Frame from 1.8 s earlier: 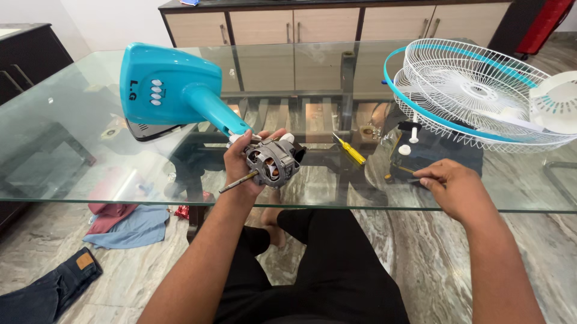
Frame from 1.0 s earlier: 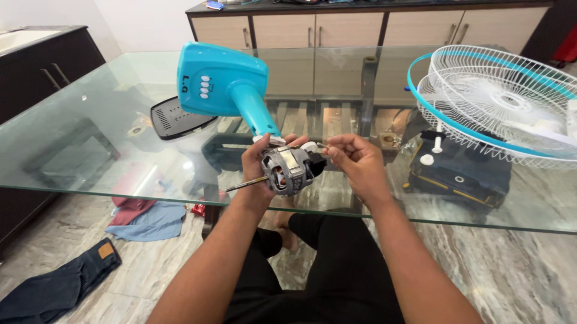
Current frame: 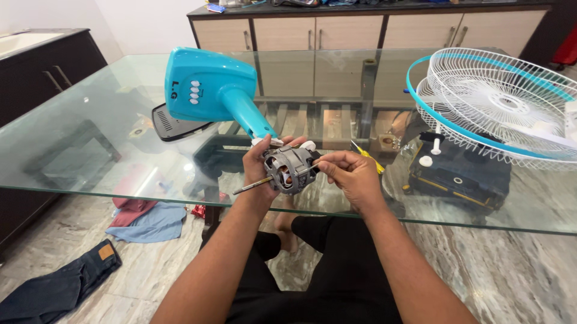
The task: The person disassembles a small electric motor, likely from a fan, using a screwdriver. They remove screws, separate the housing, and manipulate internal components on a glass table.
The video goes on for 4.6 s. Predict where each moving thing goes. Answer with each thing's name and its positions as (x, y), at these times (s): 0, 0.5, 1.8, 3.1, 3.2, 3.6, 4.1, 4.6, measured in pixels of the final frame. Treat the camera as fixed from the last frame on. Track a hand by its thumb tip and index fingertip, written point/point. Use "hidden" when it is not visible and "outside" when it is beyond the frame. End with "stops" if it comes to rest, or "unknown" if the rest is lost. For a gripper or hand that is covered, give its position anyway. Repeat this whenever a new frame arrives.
teal fan stand with attached motor: (243, 110) (235, 108) (197, 110) (217, 108) (216, 110) (237, 109) stops
left hand: (267, 137)/(290, 137) (268, 135)/(288, 136) (273, 137)/(283, 135) (277, 139)/(294, 140) (276, 140)/(295, 141) (279, 140)/(287, 142) stops
right hand: (321, 166)/(320, 161) (322, 165)/(322, 159) (314, 169)/(323, 146) (321, 165)/(316, 164) (321, 164)/(317, 168) (322, 164)/(320, 173) stops

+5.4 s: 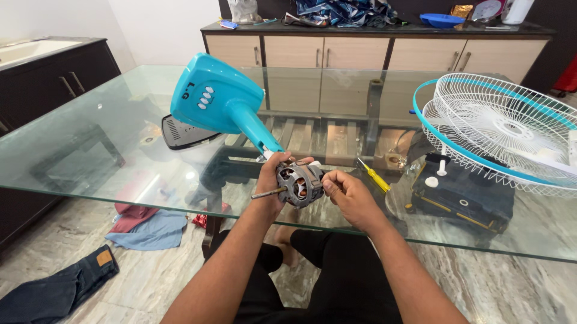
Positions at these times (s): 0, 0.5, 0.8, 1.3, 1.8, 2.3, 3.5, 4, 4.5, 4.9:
right hand: (325, 181)/(324, 190) (337, 180)/(328, 182) (325, 186)/(322, 184) (328, 180)/(324, 186) (327, 180)/(324, 186) (327, 180)/(323, 184) (325, 178)/(325, 192) (326, 178)/(325, 191) (327, 178)/(324, 190) (324, 185)/(321, 185)

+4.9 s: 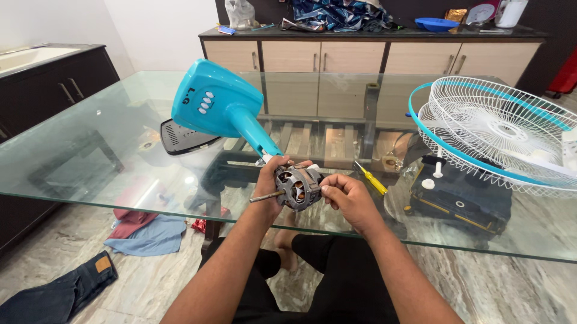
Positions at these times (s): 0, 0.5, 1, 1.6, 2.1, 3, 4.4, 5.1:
right hand: (324, 189)/(320, 189) (325, 183)/(322, 196) (323, 188)/(320, 189) (327, 185)/(320, 188) (323, 183)/(319, 188) (324, 184)/(318, 190) (323, 182)/(320, 194) (407, 166)/(402, 163)

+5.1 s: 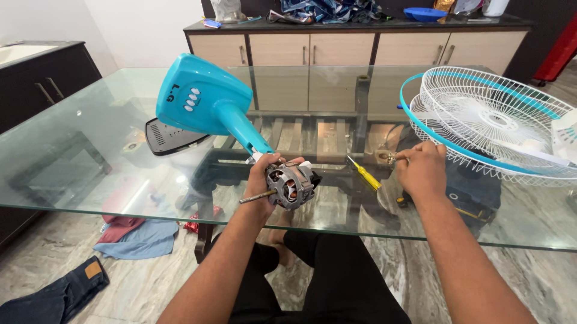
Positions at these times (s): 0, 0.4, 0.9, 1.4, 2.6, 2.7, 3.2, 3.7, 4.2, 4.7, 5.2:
teal fan stand with attached motor: (236, 122) (236, 124) (237, 123) (252, 121) (282, 120) (284, 120) (291, 120) stops
left hand: (276, 156)/(282, 160) (278, 155)/(283, 159) (279, 154)/(286, 160) (294, 145)/(296, 156) (314, 153)/(318, 157) (314, 155)/(317, 158) (321, 154)/(320, 157) stops
right hand: (401, 161)/(396, 158) (396, 164)/(391, 159) (387, 171)/(389, 166) (383, 173)/(384, 170) (333, 192)/(332, 184) (330, 193)/(331, 185) (344, 198)/(344, 192) (341, 199)/(341, 192) stops

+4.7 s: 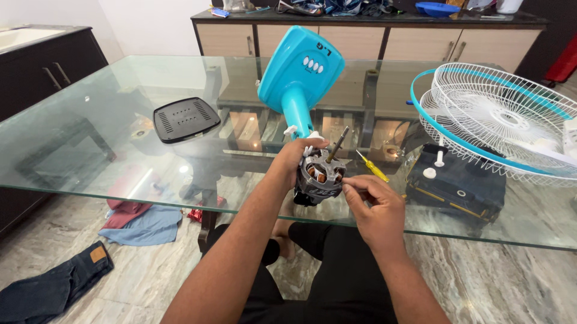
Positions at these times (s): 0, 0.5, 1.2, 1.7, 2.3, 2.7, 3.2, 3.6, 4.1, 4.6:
right hand: (346, 187)/(345, 180) (343, 187)/(344, 181) (344, 188)/(348, 183) (348, 187)/(346, 180) (346, 188)/(345, 186) (348, 188)/(346, 184) (345, 189)/(345, 185) (347, 196)/(345, 184) (355, 201)/(351, 192) (356, 204)/(346, 194)

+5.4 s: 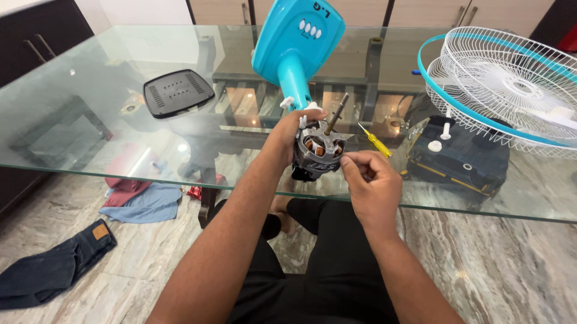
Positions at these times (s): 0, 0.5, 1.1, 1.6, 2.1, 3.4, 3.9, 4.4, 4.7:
teal fan stand with attached motor: (293, 77) (290, 73) (291, 76) (285, 76) (275, 74) (284, 64) (288, 60) (317, 72) (315, 72)
left hand: (322, 112)/(321, 117) (320, 110)/(319, 114) (321, 112)/(320, 117) (310, 113)/(314, 115) (291, 108)/(293, 116) (277, 144)/(274, 123) (259, 141)/(257, 119) (245, 133)/(247, 123) (250, 141)/(246, 126)
right hand: (345, 160)/(345, 159) (345, 161)/(345, 158) (339, 157)/(345, 164) (301, 173)/(337, 136) (277, 171)/(317, 115) (274, 157)/(299, 110) (285, 151)/(289, 121) (278, 150)/(290, 121) (338, 125)/(337, 113)

